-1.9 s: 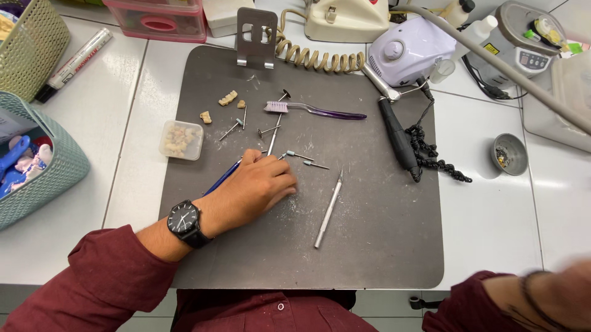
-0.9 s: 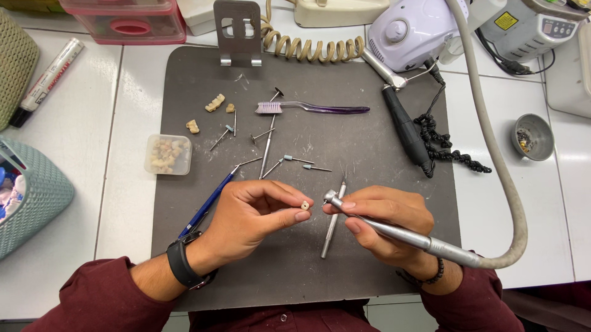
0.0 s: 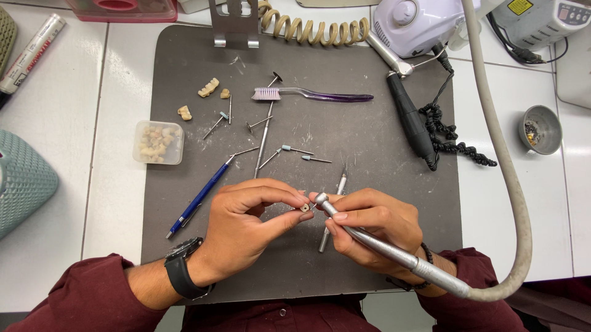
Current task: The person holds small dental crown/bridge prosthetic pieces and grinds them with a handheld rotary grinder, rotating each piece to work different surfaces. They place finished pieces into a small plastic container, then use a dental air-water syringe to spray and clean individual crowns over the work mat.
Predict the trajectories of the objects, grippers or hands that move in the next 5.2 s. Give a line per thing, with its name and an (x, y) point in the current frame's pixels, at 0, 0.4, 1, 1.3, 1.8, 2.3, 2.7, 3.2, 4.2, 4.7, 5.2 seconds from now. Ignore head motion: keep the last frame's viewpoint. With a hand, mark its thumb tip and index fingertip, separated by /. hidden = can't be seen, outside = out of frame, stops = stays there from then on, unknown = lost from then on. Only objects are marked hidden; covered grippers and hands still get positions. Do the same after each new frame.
silver dental handpiece with hose: (392, 251) (388, 257) (387, 264) (387, 260) (384, 263) (382, 268) (381, 269) (372, 270) stops
right hand: (328, 224)/(340, 213) (327, 232)/(335, 220) (331, 242)/(334, 225) (333, 228)/(337, 220) (338, 239)/(329, 224) (341, 236)/(328, 223) (338, 238)/(328, 225) (324, 237)/(317, 225) (324, 234)/(318, 225) (323, 236)/(319, 224) (320, 239)/(322, 226)

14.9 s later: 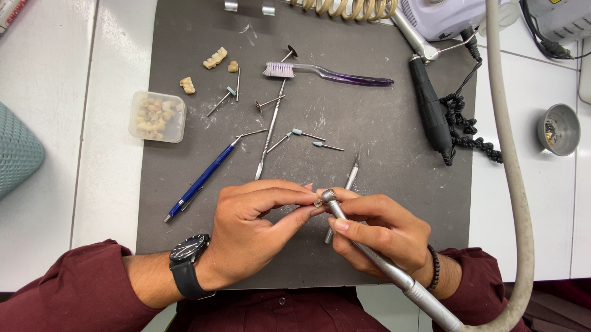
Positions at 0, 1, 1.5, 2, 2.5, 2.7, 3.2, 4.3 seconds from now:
silver dental handpiece with hose: (393, 271) (394, 271) (406, 268) (398, 272) (395, 271) stops
right hand: (332, 227)/(336, 221) (334, 229)/(338, 222) (344, 228)/(353, 221) (335, 235)/(342, 223) (328, 232)/(336, 219) stops

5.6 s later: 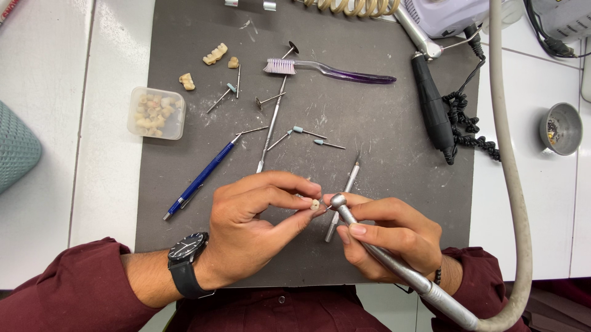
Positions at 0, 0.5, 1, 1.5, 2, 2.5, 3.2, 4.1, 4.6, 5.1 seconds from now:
right hand: (342, 233)/(354, 227) (339, 235)/(348, 226) (329, 234)/(338, 222) (338, 231)/(347, 221) (339, 229)/(353, 218) (331, 223)/(348, 216) stops

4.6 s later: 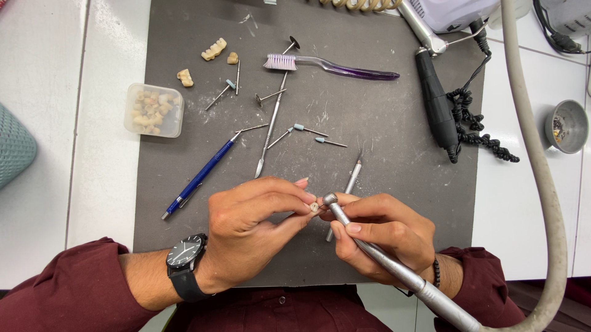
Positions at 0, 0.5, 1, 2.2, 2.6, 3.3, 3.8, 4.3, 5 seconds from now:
small ivory dental crown: (314, 207) (314, 207) (314, 207) (328, 204) (327, 215) (327, 213) (325, 210) stops
silver dental handpiece with hose: (401, 269) (401, 270) (401, 270) (421, 269) (422, 268) (421, 271) (411, 270) stops
left hand: (312, 210)/(309, 203) (312, 210)/(309, 203) (314, 211)/(308, 204) (319, 214)/(331, 197) (320, 223)/(323, 213) (320, 222)/(324, 210) (317, 219)/(320, 206) stops
right hand: (334, 228)/(348, 221) (332, 227)/(348, 222) (332, 228)/(347, 222) (359, 232)/(380, 224) (360, 234)/(376, 221) (352, 234)/(369, 226) (345, 229)/(360, 222) (342, 227)/(357, 221) (341, 225)/(358, 218)

